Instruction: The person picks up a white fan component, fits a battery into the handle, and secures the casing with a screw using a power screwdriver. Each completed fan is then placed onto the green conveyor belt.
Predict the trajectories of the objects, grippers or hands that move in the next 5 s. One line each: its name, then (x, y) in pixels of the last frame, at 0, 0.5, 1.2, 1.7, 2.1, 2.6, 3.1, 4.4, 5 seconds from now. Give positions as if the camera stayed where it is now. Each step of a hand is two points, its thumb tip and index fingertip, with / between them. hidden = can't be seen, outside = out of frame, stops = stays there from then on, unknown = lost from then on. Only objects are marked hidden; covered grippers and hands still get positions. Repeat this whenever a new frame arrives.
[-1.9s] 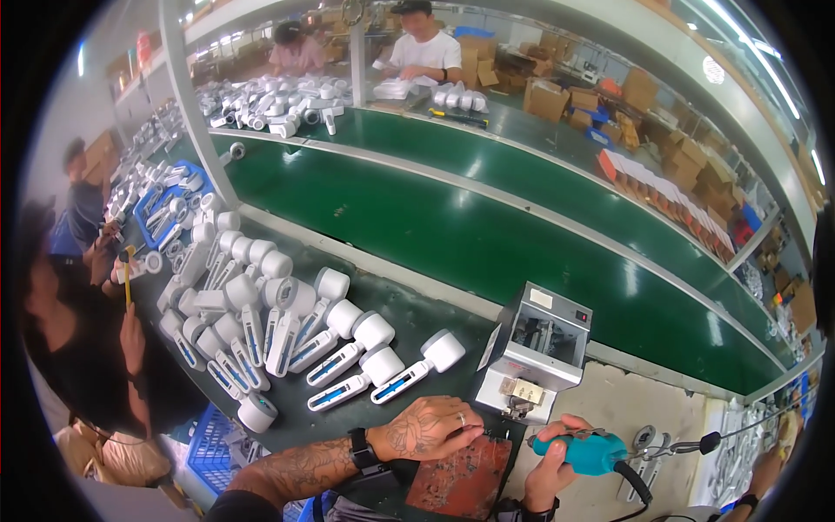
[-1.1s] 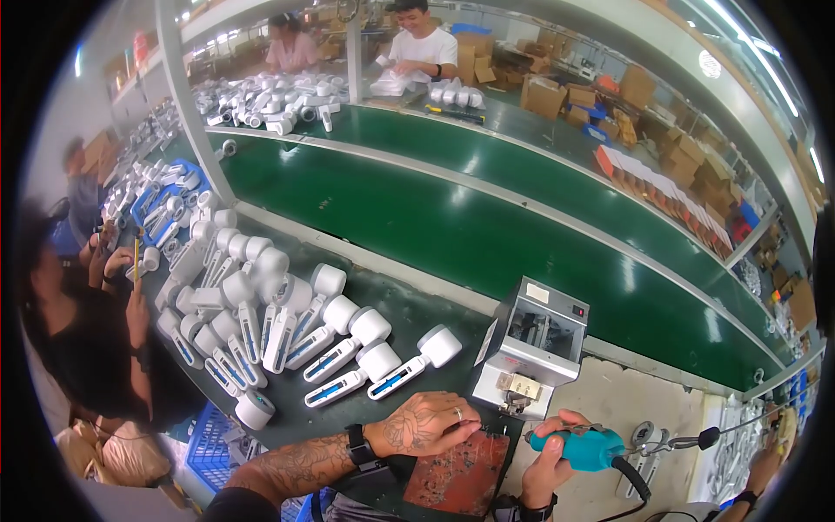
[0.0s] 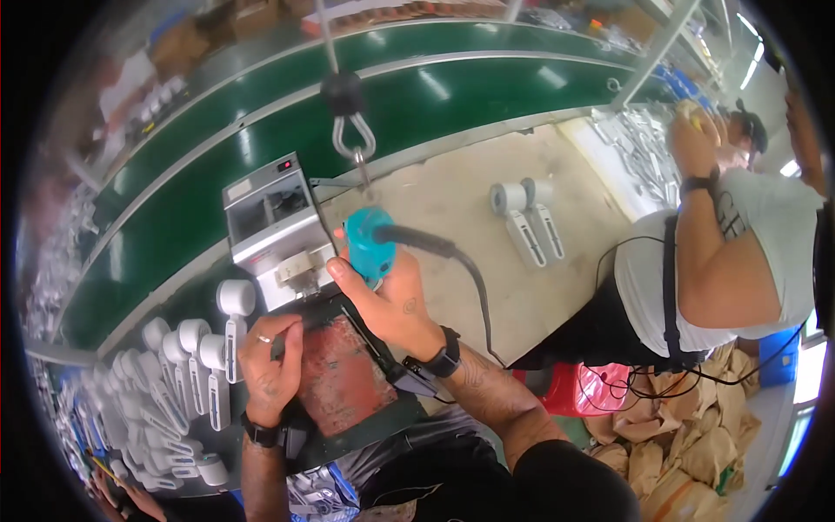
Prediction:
teal power screwdriver: (368, 245) (544, 346) (505, 294) (291, 221) (328, 277) (341, 284) (327, 233) (391, 311) (452, 370)
white handheld fan: (517, 222) (517, 222) (375, 344) (352, 339) (348, 340) (348, 341) (348, 342) (358, 341) (215, 367)
left hand: (297, 328)/(295, 322) (534, 226)/(502, 226) (364, 350)/(357, 336) (359, 356)/(342, 325) (355, 357)/(336, 327) (355, 357)/(336, 326) (353, 355)/(339, 327) (356, 356)/(351, 323) (226, 395)/(209, 377)
right hand: (340, 270)/(346, 258) (495, 357)/(509, 315) (491, 298)/(463, 282) (261, 240)/(270, 233) (292, 294)/(305, 269) (309, 304)/(322, 289) (288, 251)/(294, 247) (356, 332)/(363, 328) (532, 351)/(472, 326)

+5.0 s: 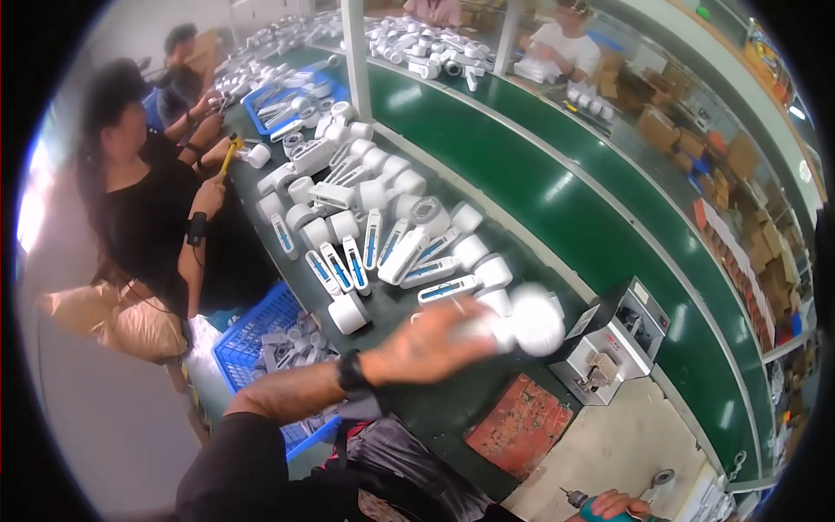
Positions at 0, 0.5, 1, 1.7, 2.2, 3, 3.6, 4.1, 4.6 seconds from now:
teal power screwdriver: (603, 510) (615, 517) outside outside outside outside outside outside (675, 415)
white handheld fan: (509, 326) (411, 185) hidden hidden hidden hidden hidden hidden hidden
white handheld fan: (659, 487) (659, 487) (659, 487) (660, 486) (658, 482) (641, 465) (627, 451) (594, 441) (578, 425)
white handheld fan: hidden hidden hidden (649, 511) (658, 502) (632, 487) (607, 471) (626, 461) (626, 461)
left hand: (483, 342)/(488, 318) (431, 200)/(421, 164) (612, 494)/(632, 478) outside/(639, 504) outside/(653, 503) (613, 489)/(620, 486) (602, 461)/(608, 440) (556, 448)/(574, 437) (550, 437)/(568, 418)
right hand: outside/(636, 504) (612, 511)/(608, 490) outside/(602, 519) outside outside/(707, 519) outside outside/(611, 509) outside/(615, 496) (676, 407)/(657, 384)

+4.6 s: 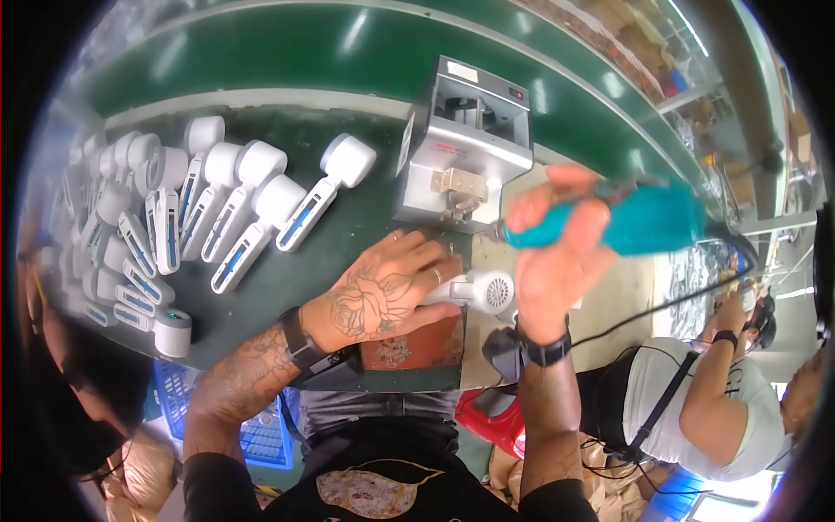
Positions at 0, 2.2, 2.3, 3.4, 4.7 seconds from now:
teal power screwdriver: (607, 222) (589, 194) (585, 184) (566, 282) (617, 412)
left hand: (449, 303)/(454, 269) (441, 304)/(450, 263) (440, 304)/(451, 264) (435, 297)/(454, 263) (535, 302)/(526, 267)
right hand: (604, 213)/(549, 180) (560, 169)/(526, 160) (553, 162)/(523, 155) (544, 286)/(524, 264) (597, 428)/(567, 378)

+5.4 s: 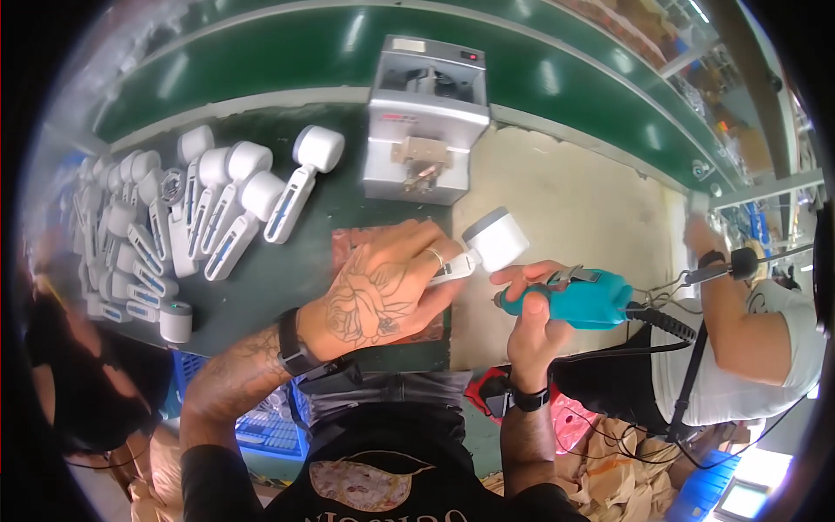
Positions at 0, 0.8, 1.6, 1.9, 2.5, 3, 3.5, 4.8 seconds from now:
teal power screwdriver: (574, 299) (569, 281) (485, 181) stops
white handheld fan: (471, 257) (408, 300) (415, 303) (414, 301) (415, 302) (412, 299) (416, 307) (403, 283)
white forked handle cover: hidden (413, 341) (439, 331) (448, 333) (456, 332) (447, 333) (446, 349) (437, 327)
left hand: (452, 286)/(458, 260) (409, 310)/(434, 296) (411, 303)/(440, 290) (412, 304)/(440, 290) (438, 337)/(441, 304) (420, 314)/(441, 301) (425, 321)/(439, 302) (419, 301)/(401, 245)
right hand: (534, 299)/(530, 268) (534, 306)/(575, 275) (425, 341)/(434, 297) (435, 342)/(450, 301) (431, 340)/(457, 301) (426, 336)/(444, 300) (430, 343)/(443, 313) (425, 318)/(441, 299)

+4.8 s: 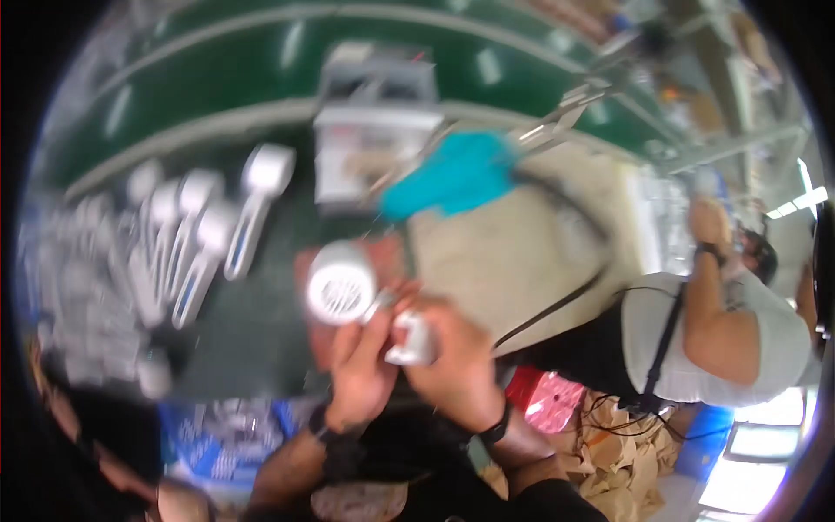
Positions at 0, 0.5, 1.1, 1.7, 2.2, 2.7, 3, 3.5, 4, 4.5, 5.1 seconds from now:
white handheld fan: (369, 301) (366, 309) (365, 306) (343, 308) (363, 308) (364, 309) (347, 314) (330, 320) (341, 316) (343, 329) (351, 316)
white forked handle cover: (412, 339) (423, 335) (409, 344) (382, 353) (393, 336) (391, 338) (378, 349) (374, 350) (374, 366) (370, 382) (388, 348)
left hand: (388, 316)/(360, 262) (369, 316)/(393, 291) (354, 312)/(395, 289) (337, 317)/(367, 289) (344, 316)/(390, 292) (363, 317)/(394, 290) (341, 319)/(371, 289) (340, 340)/(353, 294) (297, 325)/(365, 300) (352, 334)/(372, 308) (339, 324)/(373, 296)
right hand: (398, 332)/(410, 311) (407, 351)/(426, 294) (394, 358)/(403, 309) (374, 372)/(385, 312) (385, 344)/(391, 297) (389, 346)/(392, 300) (383, 384)/(415, 322) (372, 384)/(401, 336) (380, 374)/(399, 340) (379, 394)/(391, 349) (388, 371)/(410, 325)

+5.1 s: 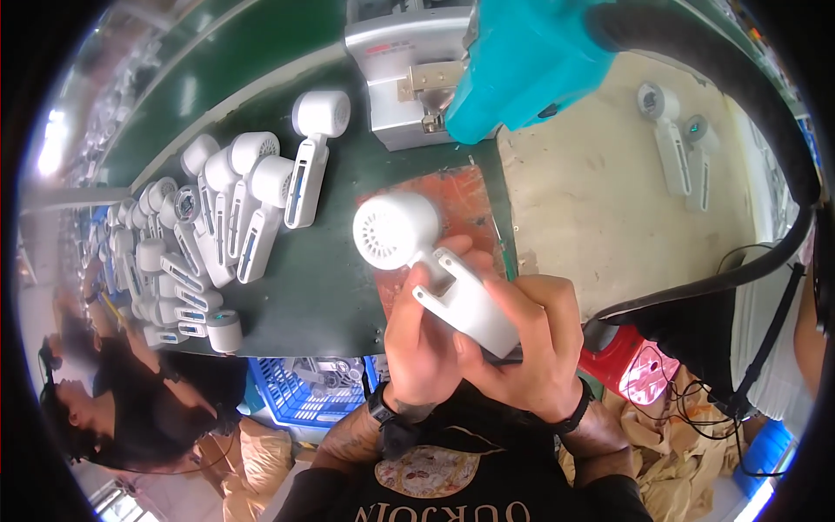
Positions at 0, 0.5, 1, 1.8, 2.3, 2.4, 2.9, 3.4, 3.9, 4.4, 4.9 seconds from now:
teal power screwdriver: (528, 68) (528, 68) (528, 68) (528, 68) (538, 72) (555, 82) (687, 214) (657, 209) (636, 200) (638, 201) (653, 192)
white handheld fan: (428, 262) (438, 264) (410, 270) (378, 259) (400, 241) (403, 243) (492, 221) (492, 216) (489, 218) (486, 218) (488, 204)
white forked handle cover: (467, 304) (475, 297) (451, 316) (419, 304) hidden hidden hidden hidden hidden hidden hidden
left hand: (411, 273)/(457, 239) (405, 278)/(466, 237) (388, 290)/(427, 243) (354, 274)/(381, 228) (407, 273)/(385, 230) (404, 277)/(385, 234) (469, 246)/(473, 207) (477, 246)/(468, 209) (485, 243)/(462, 219) (475, 249)/(466, 200) (481, 241)/(476, 208)
right hand: (466, 331)/(494, 279) (483, 320)/(489, 274) (459, 376)/(499, 317) (455, 352)/(479, 321) (481, 121)/(517, 56) (495, 116)/(519, 60) (696, 217)/(641, 147) (715, 257)/(565, 125) (663, 224)/(541, 134) (635, 215)/(526, 126) (687, 213)/(547, 118)

